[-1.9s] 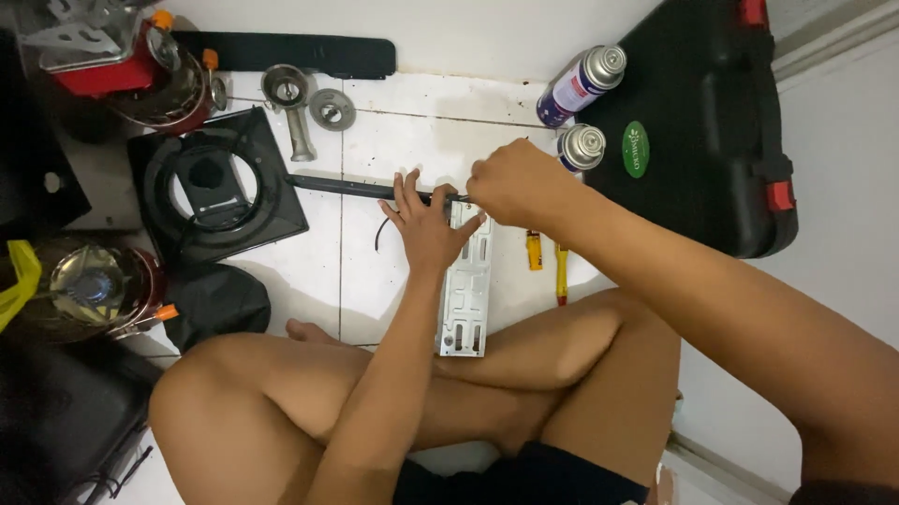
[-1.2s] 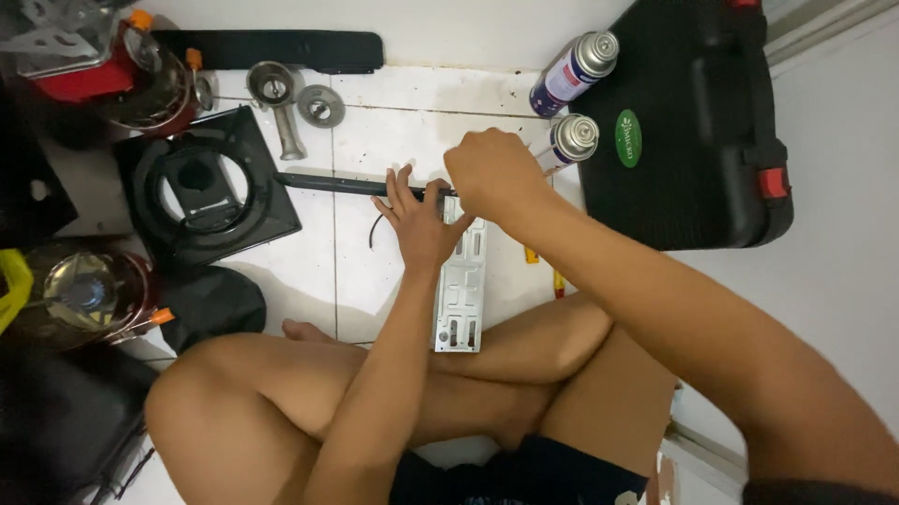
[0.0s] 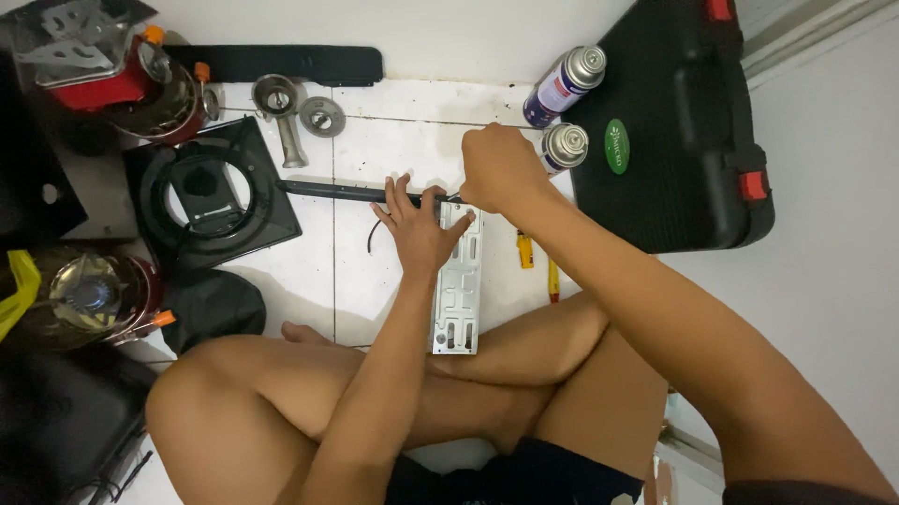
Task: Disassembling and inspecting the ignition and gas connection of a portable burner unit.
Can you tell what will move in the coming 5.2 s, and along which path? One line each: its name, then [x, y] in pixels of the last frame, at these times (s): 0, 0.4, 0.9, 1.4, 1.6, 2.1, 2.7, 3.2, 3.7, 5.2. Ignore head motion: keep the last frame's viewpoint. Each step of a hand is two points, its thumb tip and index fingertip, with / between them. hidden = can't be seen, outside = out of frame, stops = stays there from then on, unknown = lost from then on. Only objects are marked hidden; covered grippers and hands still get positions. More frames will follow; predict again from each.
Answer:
silver metal burner tray with gas valve and black panel: [457, 274] [457, 274] [454, 271] [452, 271] [453, 277] [464, 274] [395, 261] [363, 301] [365, 316] [405, 270]
red-handled screwdriver: hidden hidden [541, 206] [533, 250] [547, 259] stops
left hand: [471, 217]/[442, 194] [460, 215]/[439, 195] [446, 201]/[425, 203] [438, 195]/[421, 208] [438, 201]/[423, 212] [504, 229]/[442, 213] [326, 242]/[317, 205] [274, 258]/[347, 218] [292, 260]/[378, 225] [305, 240]/[340, 245]
right hand: [480, 177]/[484, 177] [442, 178]/[445, 184] [555, 217]/[559, 209] [507, 274]/[504, 263] [482, 278]/[481, 274] [473, 288]/[469, 286] [521, 262]/[515, 250] [471, 285]/[449, 288] [484, 269]/[462, 264] [464, 261]/[462, 256]

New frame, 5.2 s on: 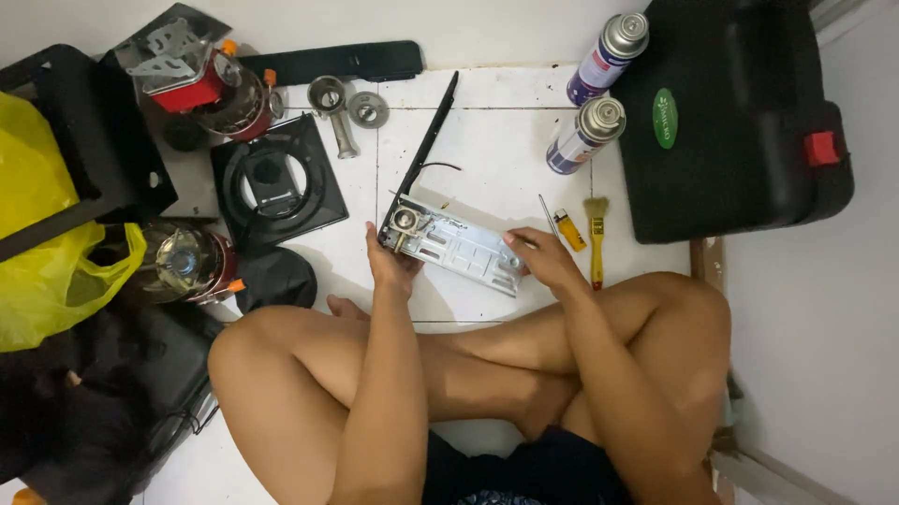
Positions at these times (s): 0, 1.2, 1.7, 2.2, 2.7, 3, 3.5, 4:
silver metal burner tray with gas valve and black panel: [452, 247] [481, 217] [475, 223] [454, 219] stops
butane gas canister with orange lettering: [584, 135] [584, 135] [579, 133] [509, 235] [506, 223] stops
left hand: [366, 217]/[398, 225] [410, 227]/[404, 221] [396, 217]/[388, 218] [429, 216]/[405, 220] [412, 207]/[408, 222] [411, 204]/[406, 214] stops
right hand: [506, 237]/[506, 235] [563, 232]/[570, 225] [554, 144]/[603, 120] [507, 260]/[502, 216] [497, 245]/[493, 206] [495, 241]/[490, 204] [506, 239]/[500, 204] [500, 241]/[487, 203]

